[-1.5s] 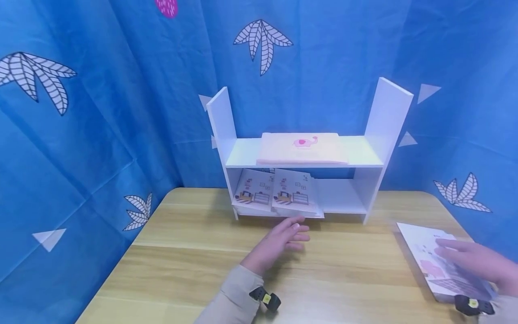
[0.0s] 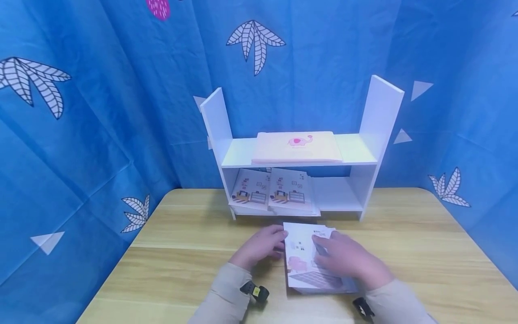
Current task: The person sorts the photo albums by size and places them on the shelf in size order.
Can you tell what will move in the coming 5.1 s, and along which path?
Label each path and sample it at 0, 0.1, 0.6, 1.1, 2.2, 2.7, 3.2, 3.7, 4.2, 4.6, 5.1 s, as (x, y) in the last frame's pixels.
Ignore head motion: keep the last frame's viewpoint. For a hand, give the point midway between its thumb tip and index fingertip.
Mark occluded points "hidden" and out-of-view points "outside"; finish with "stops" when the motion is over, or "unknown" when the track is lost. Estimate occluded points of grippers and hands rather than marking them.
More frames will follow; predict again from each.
stack of white illustrated photo albums: (316, 257) (313, 257) (306, 256) (306, 256) (308, 255) (308, 256) (305, 259) (303, 254) (308, 249) (311, 238) (317, 216)
left hand: (284, 232) (282, 232) (277, 229) (276, 231) (283, 238) (286, 242) (284, 240) (280, 237) (284, 231) (287, 227) (295, 214)
right hand: (311, 249) (308, 249) (306, 246) (322, 233) (328, 231) (328, 231) (325, 237) (316, 236) (317, 227) (321, 219) (337, 208)

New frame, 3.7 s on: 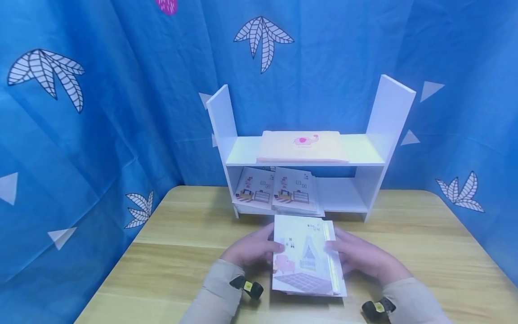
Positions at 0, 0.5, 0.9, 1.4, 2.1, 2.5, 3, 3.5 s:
stack of white illustrated photo albums: (307, 255) (312, 249) (315, 238) (322, 216) (336, 192) (336, 186) (334, 186) hidden
left hand: (284, 237) (288, 231) (291, 227) (300, 214) (316, 187) (319, 182) (317, 181) unknown
right hand: (320, 236) (321, 228) (326, 219) (342, 209) (362, 195) (357, 185) (349, 187) unknown

